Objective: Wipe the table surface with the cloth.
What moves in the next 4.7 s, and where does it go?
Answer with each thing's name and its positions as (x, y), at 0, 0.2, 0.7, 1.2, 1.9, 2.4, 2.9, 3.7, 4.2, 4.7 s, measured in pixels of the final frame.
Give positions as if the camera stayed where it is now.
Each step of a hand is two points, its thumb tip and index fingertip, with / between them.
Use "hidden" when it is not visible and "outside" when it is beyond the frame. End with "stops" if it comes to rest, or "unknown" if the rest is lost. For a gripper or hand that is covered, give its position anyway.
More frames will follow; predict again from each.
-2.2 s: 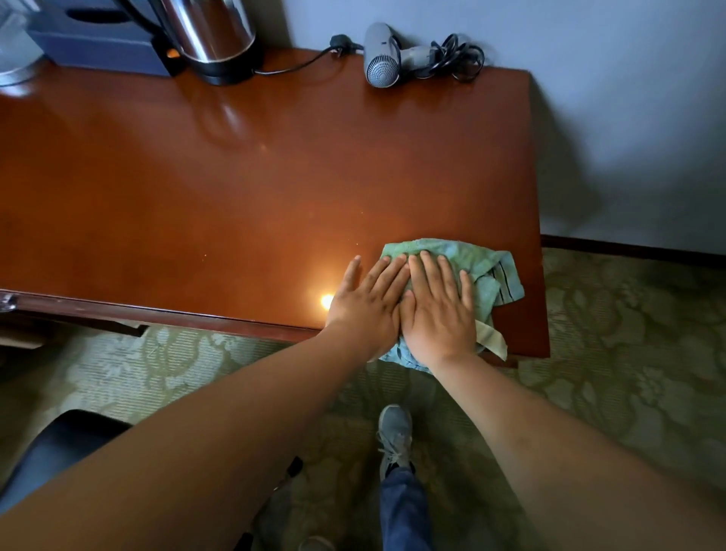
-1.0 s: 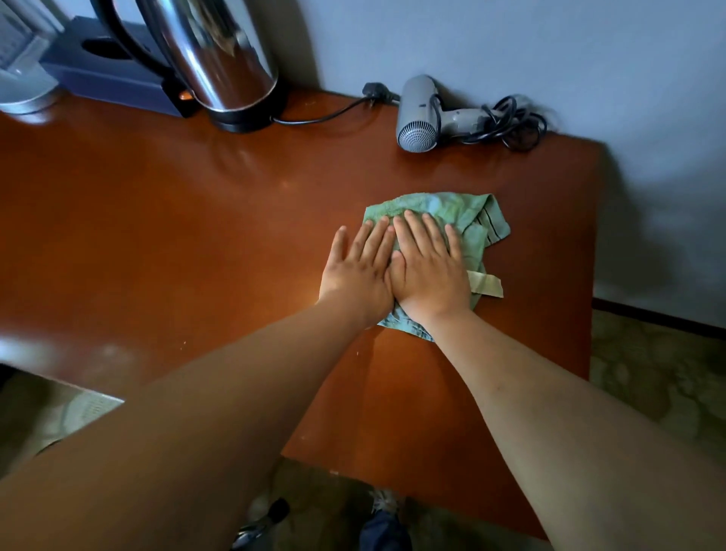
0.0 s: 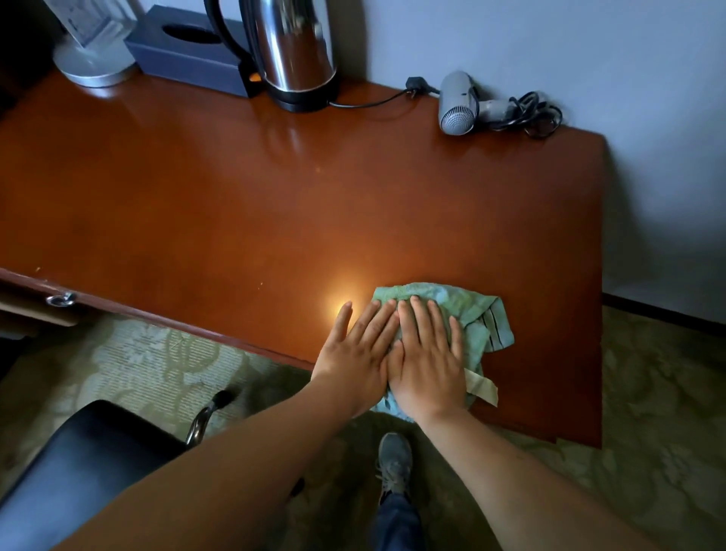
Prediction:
green cleaning cloth: (438, 343) (424, 263) (402, 168) (400, 211) (366, 330) (359, 200) (354, 152) (330, 271) (311, 307) (294, 208)
left hand: (395, 354)/(396, 308) (390, 269)/(387, 234) (372, 179)/(364, 151) (367, 222)/(361, 189) (324, 344)/(322, 302) (327, 208)/(321, 177) (324, 160)/(315, 132) (293, 285)/(287, 248) (271, 320)/(268, 279) (261, 223)/(254, 190)
right hand: (402, 339)/(410, 302) (394, 258)/(394, 229) (379, 170)/(372, 147) (374, 210)/(371, 187) (335, 330)/(336, 295) (335, 199)/(329, 174) (331, 152)/(323, 130) (301, 273)/(300, 243) (284, 308)/(284, 273) (270, 209)/(266, 185)

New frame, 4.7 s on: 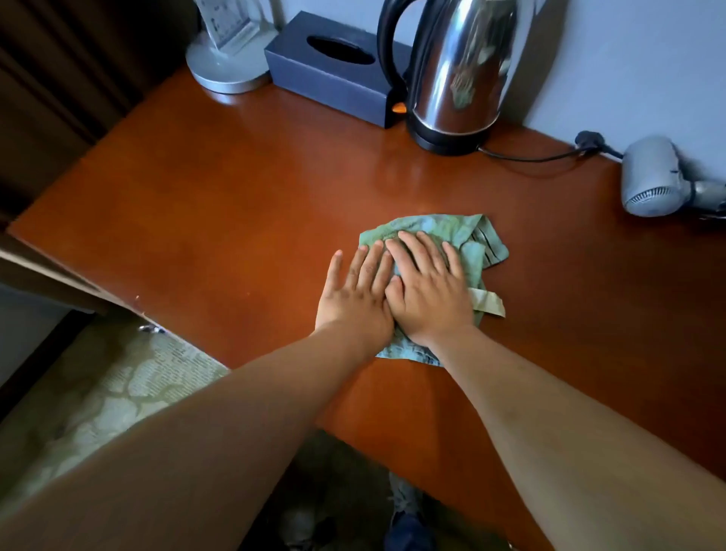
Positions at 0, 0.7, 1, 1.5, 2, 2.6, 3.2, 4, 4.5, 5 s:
green cleaning cloth: (429, 279) (420, 201) (405, 275) (376, 369) (342, 206) (329, 167) (326, 303) (290, 266) (259, 174) (247, 147)
left hand: (388, 292)/(385, 249) (383, 216)/(377, 177) (362, 292)/(356, 248) (328, 382)/(322, 331) (306, 226)/(295, 188) (298, 186)/(285, 153) (284, 326)/(275, 280) (255, 289)/(239, 248) (234, 202)/(211, 168) (227, 170)/(202, 141)
right hand: (399, 275)/(396, 242) (393, 201)/(389, 174) (373, 276)/(371, 244) (341, 366)/(341, 321) (314, 208)/(307, 180) (305, 169)/(297, 146) (293, 307)/(292, 270) (261, 273)/(255, 240) (234, 183)/(223, 160) (225, 158)/(212, 136)

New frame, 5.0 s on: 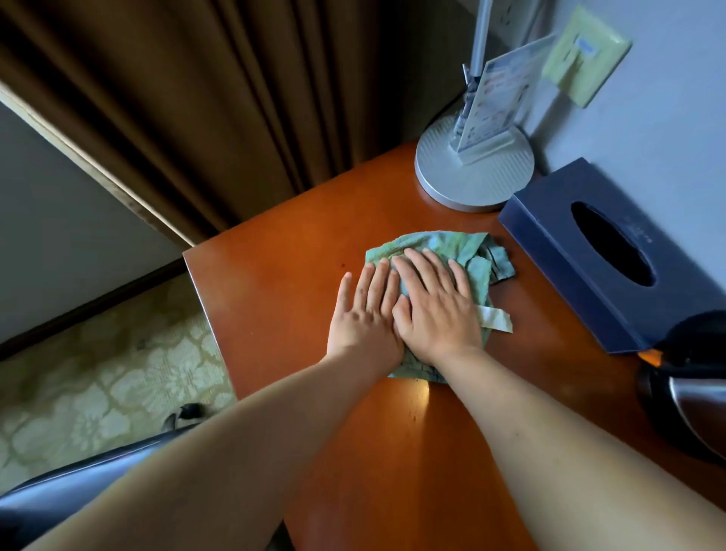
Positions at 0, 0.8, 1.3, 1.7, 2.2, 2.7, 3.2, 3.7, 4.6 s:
green cleaning cloth: (434, 296) (427, 361) (410, 313) (386, 215) (386, 228) (402, 350) (409, 451) (367, 348) (307, 219)
left hand: (400, 314)/(392, 267) (385, 377)/(379, 326) (373, 328)/(366, 280) (357, 226)/(351, 186) (357, 238)/(352, 199) (364, 365)/(358, 315) (362, 465)/(357, 406) (330, 360)/(324, 311) (277, 233)/(265, 197)
right hand: (404, 295)/(402, 258) (394, 359)/(397, 315) (379, 312)/(378, 272) (362, 213)/(361, 182) (364, 225)/(365, 193) (371, 347)/(374, 306) (375, 444)/(379, 394) (339, 345)/(342, 303) (280, 219)/(279, 190)

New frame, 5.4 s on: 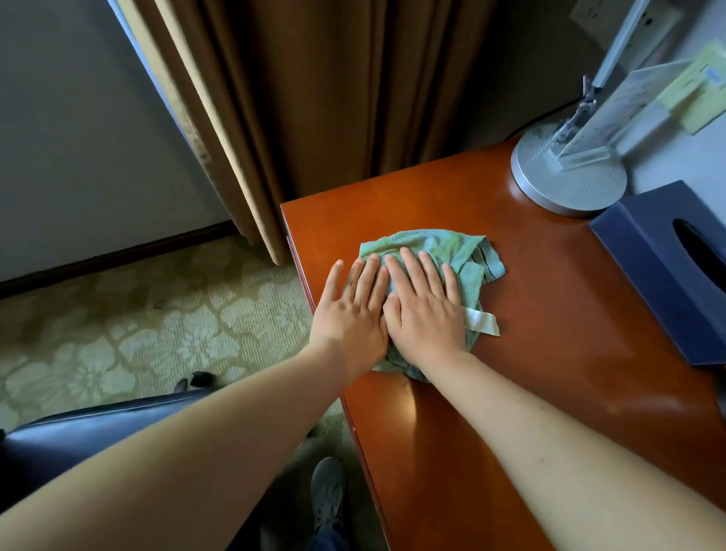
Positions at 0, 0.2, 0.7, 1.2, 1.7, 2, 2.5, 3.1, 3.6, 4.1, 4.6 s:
green cleaning cloth: (425, 294) (411, 276) (355, 200) (343, 214) (345, 282) (348, 286) (330, 219) (356, 280) (439, 476) (452, 507) (432, 374)
left hand: (390, 306)/(384, 258) (374, 285)/(370, 240) (319, 203)/(309, 174) (311, 232)/(295, 197) (317, 316)/(296, 275) (315, 315)/(296, 275) (302, 232)/(283, 199) (327, 311)/(307, 269) (403, 525)/(376, 464) outside/(388, 485) (402, 402)/(382, 351)
right hand: (396, 292)/(394, 256) (381, 274)/(379, 239) (320, 186)/(318, 170) (314, 216)/(307, 188) (319, 295)/(307, 261) (320, 297)/(308, 263) (304, 218)/(294, 191) (330, 292)/(320, 256) (406, 494)/(391, 437) (419, 521)/(406, 461) (404, 379)/(393, 336)

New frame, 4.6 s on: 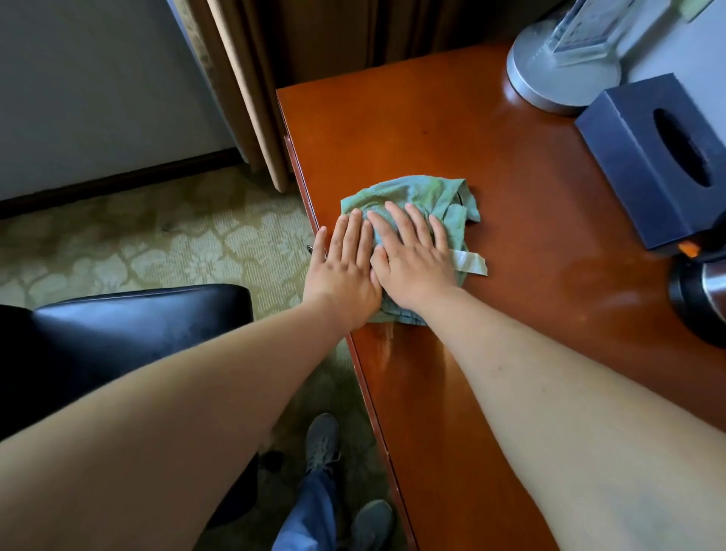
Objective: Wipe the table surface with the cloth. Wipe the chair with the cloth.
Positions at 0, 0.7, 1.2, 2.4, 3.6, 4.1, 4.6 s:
green cleaning cloth: (408, 240) (433, 369) (464, 527) outside hidden hidden outside
black swivel office chair: (85, 352) (85, 352) (85, 352) (85, 352) hidden hidden outside
left hand: (378, 259)/(364, 217) (400, 411)/(377, 357) outside/(406, 503) unknown
right hand: (383, 244)/(376, 209) (400, 389)/(391, 340) (431, 538)/(418, 482) outside unknown

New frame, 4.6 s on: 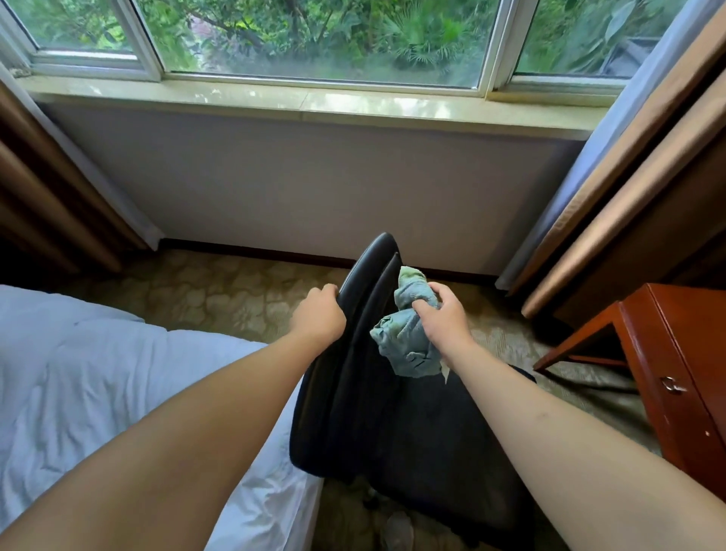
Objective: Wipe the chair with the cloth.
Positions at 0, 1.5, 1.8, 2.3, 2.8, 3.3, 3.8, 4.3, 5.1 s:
green cleaning cloth: (408, 328) (358, 355) (371, 295) (362, 299) (351, 475) (355, 397) (338, 494) (338, 501) (398, 507)
black swivel office chair: (391, 398) (377, 384) (378, 386) (377, 390) (383, 420) (375, 428) (382, 434) (384, 427) (397, 440)
left hand: (327, 302)/(332, 288) (334, 282)/(336, 285) (335, 281)/(342, 282) (327, 301)/(336, 292) (317, 328)/(334, 316) (309, 364)/(328, 365) (311, 373)/(327, 364) (312, 365)/(321, 358) (310, 392)/(334, 364)
right hand: (418, 299)/(420, 285) (346, 321)/(350, 321) (363, 253)/(370, 254) (353, 268)/(360, 267) (332, 437)/(339, 437) (340, 352)/(343, 350) (321, 459)/(332, 454) (323, 460)/(327, 451) (375, 452)/(378, 451)

